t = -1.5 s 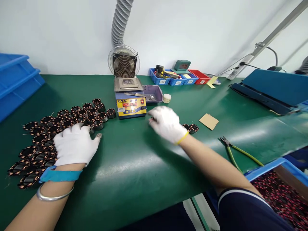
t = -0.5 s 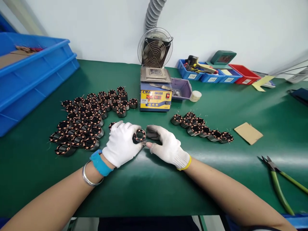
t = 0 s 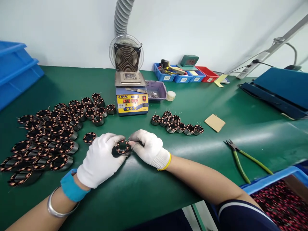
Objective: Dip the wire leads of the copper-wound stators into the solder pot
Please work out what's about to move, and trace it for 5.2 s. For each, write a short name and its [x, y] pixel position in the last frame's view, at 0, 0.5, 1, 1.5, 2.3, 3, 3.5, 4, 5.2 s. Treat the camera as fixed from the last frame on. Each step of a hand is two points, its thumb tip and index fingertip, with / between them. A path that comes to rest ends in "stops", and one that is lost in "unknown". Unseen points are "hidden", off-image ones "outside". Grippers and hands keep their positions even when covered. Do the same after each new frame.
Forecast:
copper-wound black stator: [122, 148] [120, 147] [128, 138] [127, 139] [142, 77] [133, 60] [130, 65] [113, 125] [139, 73]
left hand: [124, 147]/[123, 140] [123, 148]/[123, 131] [118, 153]/[118, 158] [124, 140]/[122, 148] [133, 142]/[132, 145] [133, 142]/[133, 143] [131, 138]/[130, 132] [119, 131]/[114, 120] [130, 139]/[126, 125]
right hand: [130, 141]/[129, 141] [118, 149]/[121, 134] [128, 141]/[129, 129] [128, 142]/[130, 128] [141, 75]/[144, 67] [135, 69]/[135, 63] [129, 68]/[131, 63] unknown

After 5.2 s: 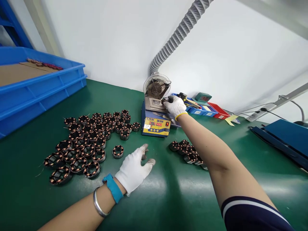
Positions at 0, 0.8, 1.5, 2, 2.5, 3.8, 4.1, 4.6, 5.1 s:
copper-wound black stator: [165, 101] [170, 103] [170, 148] [172, 147] stops
copper-wound black stator: [118, 151] [118, 151] [134, 156] [143, 159] [146, 155] [162, 124] [163, 91] [160, 92] [145, 118]
left hand: [151, 160]/[147, 145] [150, 159]/[147, 145] [137, 157]/[130, 151] [145, 160]/[143, 148] [142, 162]/[143, 164] [149, 158]/[147, 161] [153, 167]/[152, 162] [154, 166]/[153, 161] [148, 151]/[140, 137]
right hand: [164, 102]/[166, 100] [170, 102]/[167, 102] [168, 145]/[167, 137] [144, 157]/[141, 147] [148, 157]/[148, 143] [162, 126]/[164, 116] [162, 97]/[163, 90] [159, 99]/[159, 93] [146, 117]/[148, 110]

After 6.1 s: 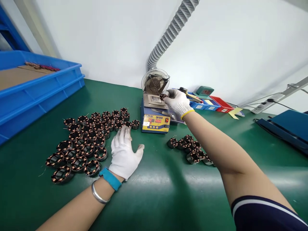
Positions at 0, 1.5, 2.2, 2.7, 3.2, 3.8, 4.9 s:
copper-wound black stator: [164, 97] [165, 93] [182, 152] stops
copper-wound black stator: hidden hidden [137, 146] [137, 153] [142, 153] [145, 150] [158, 90]
left hand: [140, 144]/[129, 126] [138, 145]/[131, 130] [140, 149]/[134, 136] [144, 156]/[138, 149] [141, 155]/[141, 142] [132, 140]/[132, 147] [150, 153]/[148, 155]
right hand: [164, 99]/[164, 93] [165, 96]/[166, 89] [179, 154]/[174, 148] [148, 150]/[146, 153] [141, 156]/[142, 142] [144, 152]/[146, 140] [156, 94]/[158, 91]

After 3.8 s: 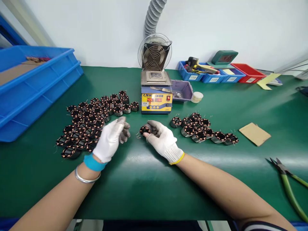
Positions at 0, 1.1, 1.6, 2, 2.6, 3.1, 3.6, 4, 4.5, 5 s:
copper-wound black stator: [145, 131] [157, 63] [157, 61] [135, 118] [154, 70] [155, 71] [156, 69] [156, 72] [179, 131] [179, 130]
copper-wound black stator: [118, 110] [118, 110] [118, 110] [118, 110] hidden hidden hidden [127, 119] [138, 129] [139, 132]
left hand: [125, 120]/[129, 128] [149, 133]/[148, 135] [148, 130]/[146, 126] [140, 126]/[132, 112] [136, 123]/[123, 109] [137, 124]/[129, 111] [136, 124]/[126, 113] [135, 123]/[127, 118] [142, 133]/[134, 119] [141, 134]/[138, 115]
right hand: [144, 133]/[146, 121] [155, 69]/[158, 65] [154, 64]/[157, 63] [134, 118]/[136, 109] [154, 73]/[156, 69] [154, 72]/[158, 70] [154, 71]/[158, 69] [156, 71]/[159, 73] [181, 129]/[179, 125] [143, 135]/[143, 127]

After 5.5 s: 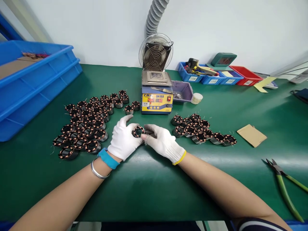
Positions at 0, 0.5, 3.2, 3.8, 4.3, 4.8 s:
copper-wound black stator: [138, 132] [142, 131] hidden hidden [176, 109] [167, 58]
left hand: [141, 134]/[138, 127] [139, 135]/[140, 135] unknown

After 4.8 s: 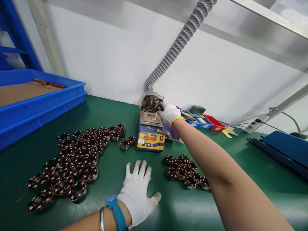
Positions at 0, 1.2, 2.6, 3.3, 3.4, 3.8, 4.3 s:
copper-wound black stator: [161, 107] [160, 110] [160, 110] [158, 109] [158, 109] [160, 108] [187, 171]
left hand: [159, 192]/[150, 167] [159, 190]/[150, 164] [153, 173]/[145, 152] [154, 174]/[147, 154] [154, 174]/[147, 154] [154, 175]/[147, 154] [152, 171]/[145, 152]
right hand: [158, 111]/[159, 105] [157, 113]/[158, 108] [157, 111]/[159, 111] [155, 111]/[157, 110] [155, 111]/[158, 110] [156, 110]/[159, 109] [185, 170]/[175, 167]

